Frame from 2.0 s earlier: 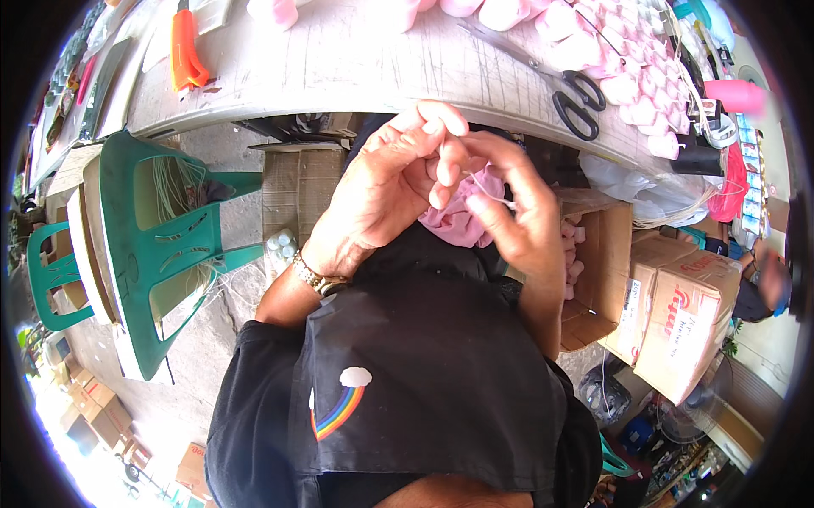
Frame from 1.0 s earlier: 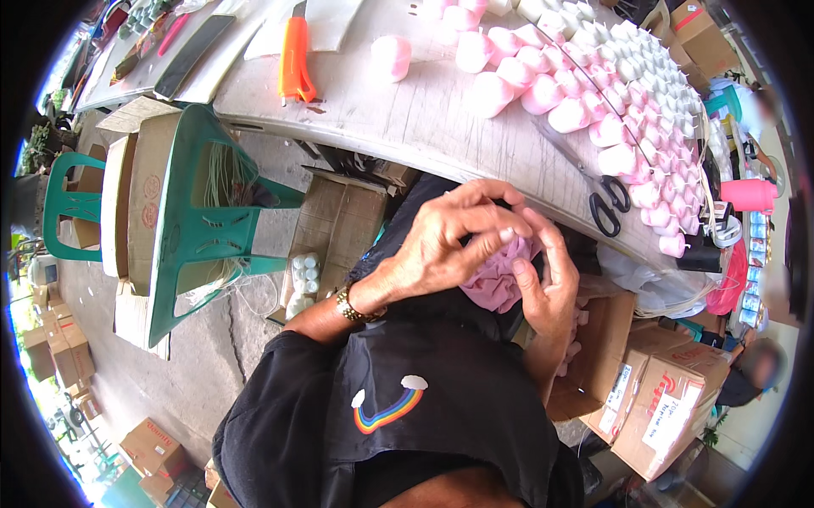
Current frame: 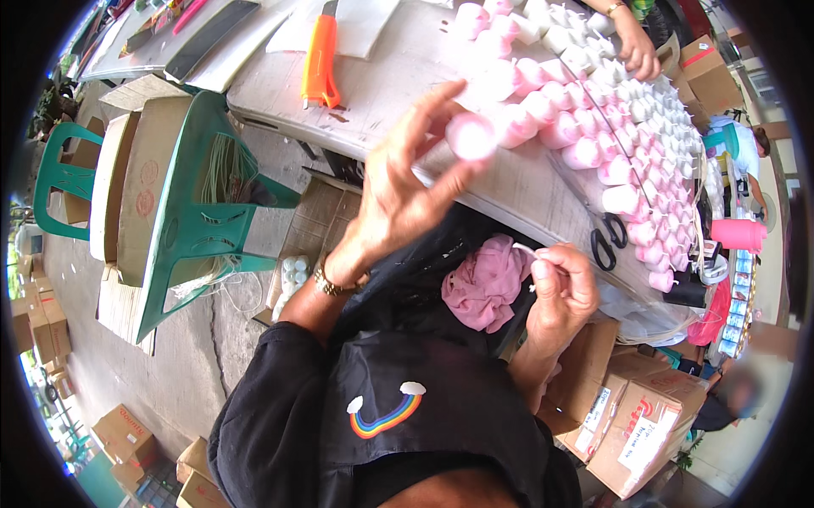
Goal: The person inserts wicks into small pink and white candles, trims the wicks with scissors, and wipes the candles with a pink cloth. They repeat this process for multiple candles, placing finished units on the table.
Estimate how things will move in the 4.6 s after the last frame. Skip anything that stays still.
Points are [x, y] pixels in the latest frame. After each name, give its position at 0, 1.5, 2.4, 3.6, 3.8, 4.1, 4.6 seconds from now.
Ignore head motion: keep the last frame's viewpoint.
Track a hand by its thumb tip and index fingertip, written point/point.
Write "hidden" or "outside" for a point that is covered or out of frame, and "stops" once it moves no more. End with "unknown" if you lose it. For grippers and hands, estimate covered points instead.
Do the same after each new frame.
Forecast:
small pink candle: [471, 136] [492, 219] [493, 230] [500, 244] [503, 246] [509, 257] [501, 252]
white wick string: [525, 250] [514, 247] [498, 291] hidden hidden hidden hidden
left hand: [477, 167]/[455, 82] [467, 215]/[497, 183] [480, 243]/[489, 181] [498, 280]/[511, 216] [499, 282]/[513, 223] [505, 290]/[523, 231] [495, 266]/[516, 213]
right hand: [534, 259]/[544, 252] [520, 254]/[527, 249] [509, 257]/[521, 248] [513, 271]/[529, 252] [515, 272]/[531, 254] [528, 265]/[533, 258] [559, 272]/[529, 255]

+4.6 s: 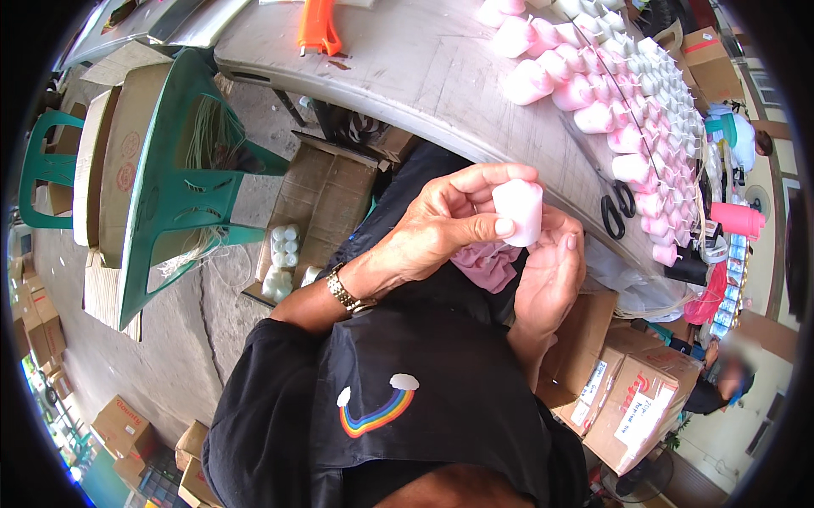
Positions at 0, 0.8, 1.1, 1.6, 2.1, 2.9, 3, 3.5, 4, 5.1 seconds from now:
small pink candle: [518, 212] [465, 199] [441, 203] [437, 165] [444, 165] [440, 167] [439, 166] [433, 169] [432, 172] [471, 216]
white wick string: hidden [414, 271] hidden hidden hidden hidden hidden hidden hidden [499, 225]
orange utility knife: [318, 24] [318, 24] outside [513, 243] [501, 251] [503, 243] [508, 240] [507, 237] [522, 216] [459, 92]
left hand: [513, 226]/[531, 172] [453, 163]/[486, 183] [421, 150]/[467, 184] [389, 107]/[465, 146] [400, 107]/[472, 147] [403, 107]/[474, 149] [401, 107]/[472, 149] [400, 110]/[469, 151] [403, 114]/[467, 153] [478, 177]/[499, 182]
right hand: [573, 236]/[542, 217] [367, 23]/[376, 2] [323, 23]/outside [518, 270]/[535, 220] [505, 272]/[523, 230] [506, 263]/[527, 225] [511, 259]/[532, 220] [507, 259]/[528, 220] [520, 229]/[539, 193] [503, 218]/[509, 212]

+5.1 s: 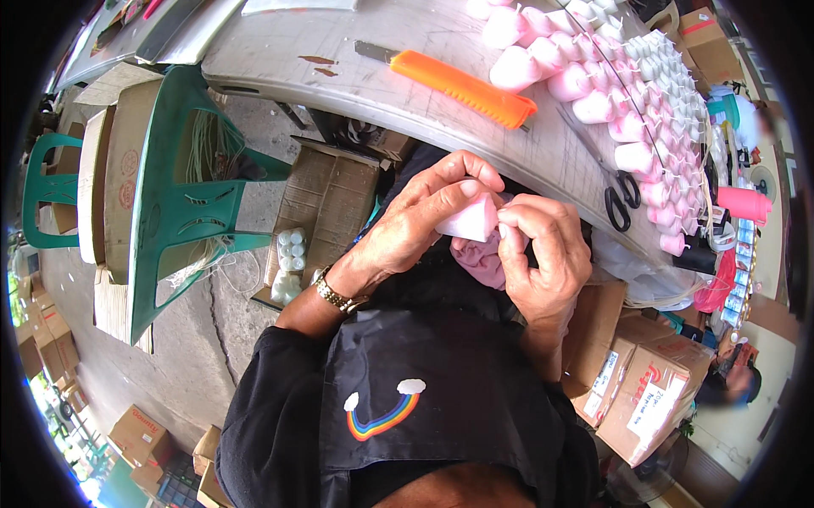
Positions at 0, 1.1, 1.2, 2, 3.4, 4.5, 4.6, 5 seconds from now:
small pink candle: [469, 217] [428, 207] [428, 208] [496, 161] [515, 238] [426, 205] [414, 199] [418, 214]
white wick string: [499, 225] [476, 196] [478, 197] [578, 137] [579, 253] [491, 167] [481, 147] [409, 139]
pink cloth: [480, 259] [497, 235] [499, 241] [536, 241] [558, 277] [508, 265] [500, 263] [500, 263]
left hand: [474, 177]/[497, 180] [445, 190]/[459, 184] [443, 191]/[457, 183] [556, 169]/[559, 163] [517, 280]/[549, 219] [481, 233]/[447, 193] [471, 222]/[439, 193] [476, 238]/[447, 172]
right hand: [503, 217]/[508, 211] [494, 262]/[501, 257] [501, 261]/[507, 259] [528, 343]/[536, 317] [487, 271]/[495, 261] [505, 291]/[510, 284] [518, 291]/[521, 286] [580, 182]/[578, 171]

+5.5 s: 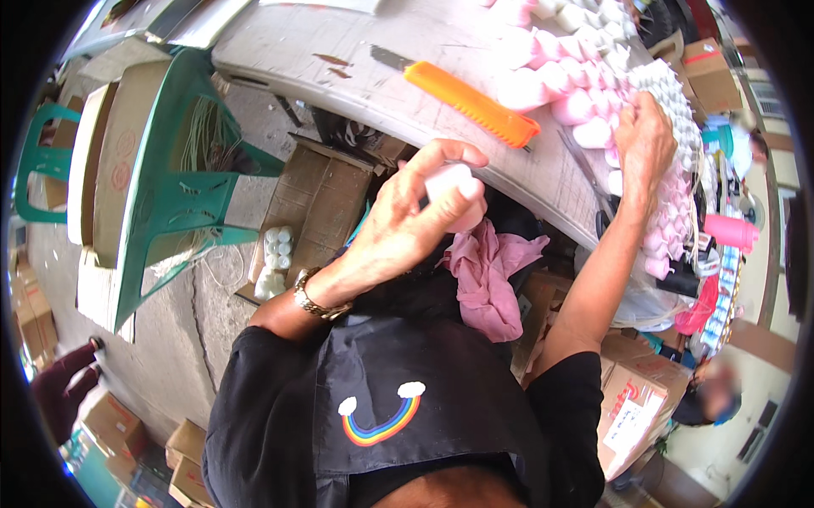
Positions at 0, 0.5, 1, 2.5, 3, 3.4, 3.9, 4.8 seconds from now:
small pink candle: [454, 197] [432, 142] [433, 144] [432, 179] [434, 200] [466, 231] [476, 259] hidden
white wick string: [441, 166] [470, 186] [472, 188] [479, 207] hidden hidden hidden [515, 228]
thin metal rod: [597, 147] [541, 178] [515, 213] [462, 213] [570, 170] [643, 144] stops
left hand: [480, 184]/[480, 163] [389, 103]/[450, 104] [391, 103]/[450, 109] [436, 149]/[439, 139] [441, 166]/[455, 137] [477, 167]/[505, 168] [506, 196]/[519, 184] [496, 246]/[508, 229]
right hand: [631, 108]/[632, 98] [575, 231]/[567, 200] [543, 259]/[537, 231] [489, 259]/[480, 238] [638, 182]/[636, 162] [591, 184]/[591, 165] [499, 235]/[504, 227] [512, 232]/[523, 236]

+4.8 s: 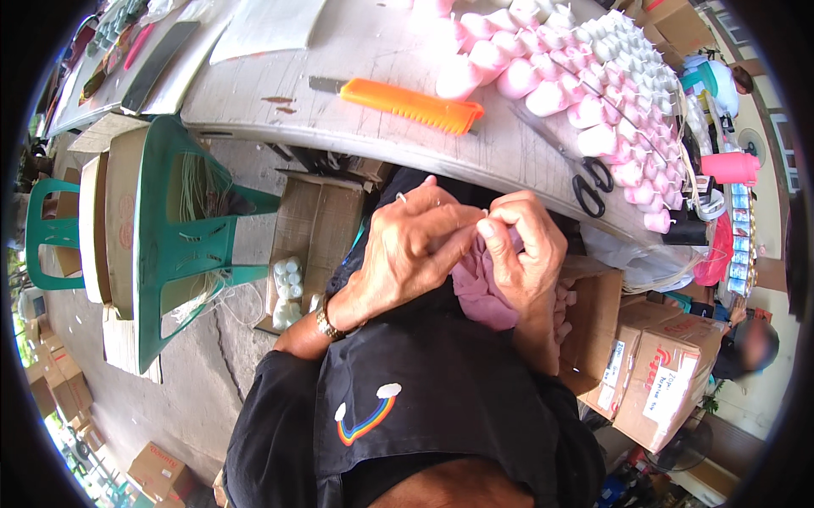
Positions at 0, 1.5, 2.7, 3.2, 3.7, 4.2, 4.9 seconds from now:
small pink candle: hidden [433, 229] [424, 240] [416, 236] [390, 224] [392, 241] [408, 245]
white wick string: [483, 213] [467, 222] [464, 226] [459, 231] [447, 220] [454, 226] [472, 218]
left hand: [469, 235]/[476, 216] [462, 227]/[456, 214] [449, 230]/[453, 231] [448, 225]/[445, 234] [426, 207]/[420, 218] [430, 223]/[424, 237] [433, 211]/[436, 245]
right hand: [479, 217]/[492, 219] [474, 220]/[478, 212] [471, 230]/[481, 224] [473, 242]/[495, 239] [476, 238]/[492, 236] [476, 225]/[476, 214] [509, 221]/[513, 201]

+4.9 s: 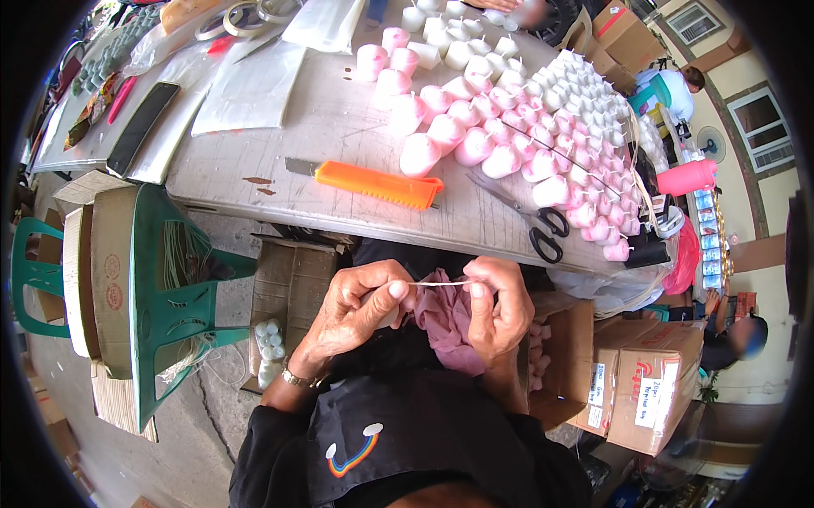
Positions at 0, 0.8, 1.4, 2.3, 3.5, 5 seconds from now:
small pink candle: [385, 312] [402, 299] [410, 317] [415, 319] [416, 317] [387, 276]
white wick string: [439, 283] [469, 247] [470, 282] [472, 293] [484, 318] hidden
left hand: [404, 282]/[410, 309] [409, 240]/[432, 277] [412, 303]/[441, 295] [420, 306]/[449, 281] [418, 312]/[451, 264] [414, 288]/[412, 245]
right hand: [473, 280]/[474, 263] [475, 279]/[480, 244] [453, 279]/[459, 274] [461, 292]/[460, 282] [447, 300]/[439, 295] [503, 311]/[500, 319]

